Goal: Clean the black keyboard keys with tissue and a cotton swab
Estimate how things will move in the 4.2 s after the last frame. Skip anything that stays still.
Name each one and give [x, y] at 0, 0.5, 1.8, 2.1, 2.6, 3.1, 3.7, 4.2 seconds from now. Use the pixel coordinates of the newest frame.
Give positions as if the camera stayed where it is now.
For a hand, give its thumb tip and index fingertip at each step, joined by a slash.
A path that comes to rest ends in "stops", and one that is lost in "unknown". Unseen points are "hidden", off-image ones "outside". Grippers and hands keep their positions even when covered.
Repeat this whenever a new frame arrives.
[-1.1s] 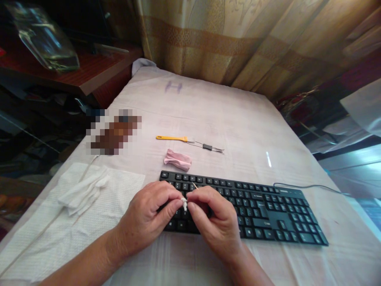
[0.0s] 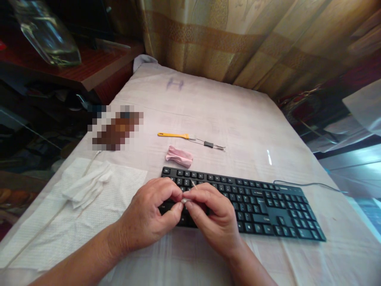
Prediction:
thin wooden swab stick: [194, 185] [202, 182] [197, 190] [197, 184] [203, 193] [187, 198] [188, 199] [187, 202]
small white tissue scrap: [184, 200] [188, 194] [184, 199] [182, 197] [179, 192] [177, 188] [180, 192] [182, 190]
left hand: [177, 201]/[179, 206] [177, 194]/[178, 200] [186, 198]/[181, 215] [182, 197]/[178, 204] [178, 188]/[172, 196] [178, 186]/[182, 186] [181, 193]/[182, 191] [182, 194]/[181, 196]
right hand: [189, 201]/[183, 199] [197, 195]/[190, 197] [186, 202]/[181, 204] [193, 199]/[184, 197] [195, 199]/[197, 185] [189, 201]/[184, 206] [188, 200]/[182, 204] [187, 201]/[183, 210]

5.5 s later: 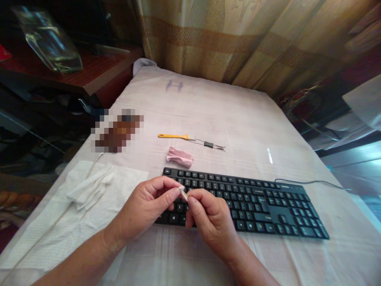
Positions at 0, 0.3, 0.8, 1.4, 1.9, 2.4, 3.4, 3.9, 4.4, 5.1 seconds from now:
thin wooden swab stick: [188, 199] [187, 202] [186, 207] [190, 199] [191, 196] [190, 201] [188, 200] [198, 175] [194, 173] [194, 175]
small white tissue scrap: [182, 191] [182, 194] [183, 203] [179, 203] [183, 195] [184, 203] [189, 182] [191, 174] stops
left hand: [182, 190]/[181, 193] [182, 194]/[180, 195] [177, 199]/[179, 207] [172, 197]/[172, 212] [180, 196]/[180, 201] [180, 202]/[178, 216] [188, 200]/[182, 214] [166, 177]/[165, 181] [160, 171]/[163, 176] [162, 172]/[164, 178]
right hand: [189, 198]/[184, 209] [188, 201]/[184, 212] [187, 202]/[183, 218] [190, 208]/[186, 206] [198, 197]/[193, 210] [196, 197]/[190, 208] [187, 200]/[182, 203] [199, 175]/[193, 177] stops

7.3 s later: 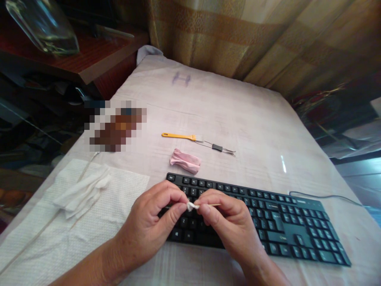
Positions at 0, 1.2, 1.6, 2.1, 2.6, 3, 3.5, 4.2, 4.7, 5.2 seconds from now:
thin wooden swab stick: [206, 206] [201, 210] [206, 216] [206, 213] [203, 208] [202, 183] [198, 184] [199, 187] [195, 187] [191, 202]
small white tissue scrap: [191, 206] [188, 205] [190, 209] [192, 211] [191, 206] [193, 180] [191, 180] [192, 181] [190, 181] [186, 199]
left hand: [184, 202]/[186, 211] [181, 202]/[181, 211] [185, 206]/[184, 217] [184, 207]/[187, 215] [183, 205]/[184, 210] [162, 176]/[163, 179] [161, 174]/[162, 181] [161, 175]/[163, 182] [162, 175]/[164, 182] [181, 198]/[186, 193]
right hand: [199, 204]/[195, 214] [197, 209]/[187, 203] [195, 209]/[189, 214] [195, 209]/[194, 216] [198, 203]/[194, 208] [198, 180]/[195, 184] [196, 181]/[191, 184] [197, 183]/[191, 186] [196, 186]/[189, 186] [197, 206]/[183, 208]

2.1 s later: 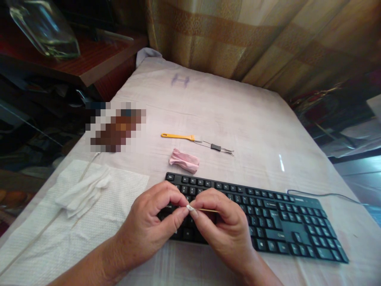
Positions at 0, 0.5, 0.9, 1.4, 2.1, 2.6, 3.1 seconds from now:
thin wooden swab stick: [204, 210] [201, 205] [201, 182] [197, 182] [197, 185] [194, 185] [189, 199]
small white tissue scrap: [190, 208] [189, 204] [192, 178] [190, 179] [190, 179] [189, 180] [185, 196]
left hand: [183, 205]/[186, 212] [182, 202]/[183, 208] [161, 174]/[162, 177] [160, 173]/[161, 179] [160, 174]/[162, 180] [161, 174]/[163, 181] [179, 196]/[185, 191]
right hand: [193, 206]/[192, 213] [196, 201]/[192, 205] [197, 179]/[193, 182] [194, 180]/[190, 183] [196, 182]/[189, 185] [195, 185]/[188, 184] [195, 204]/[182, 205]

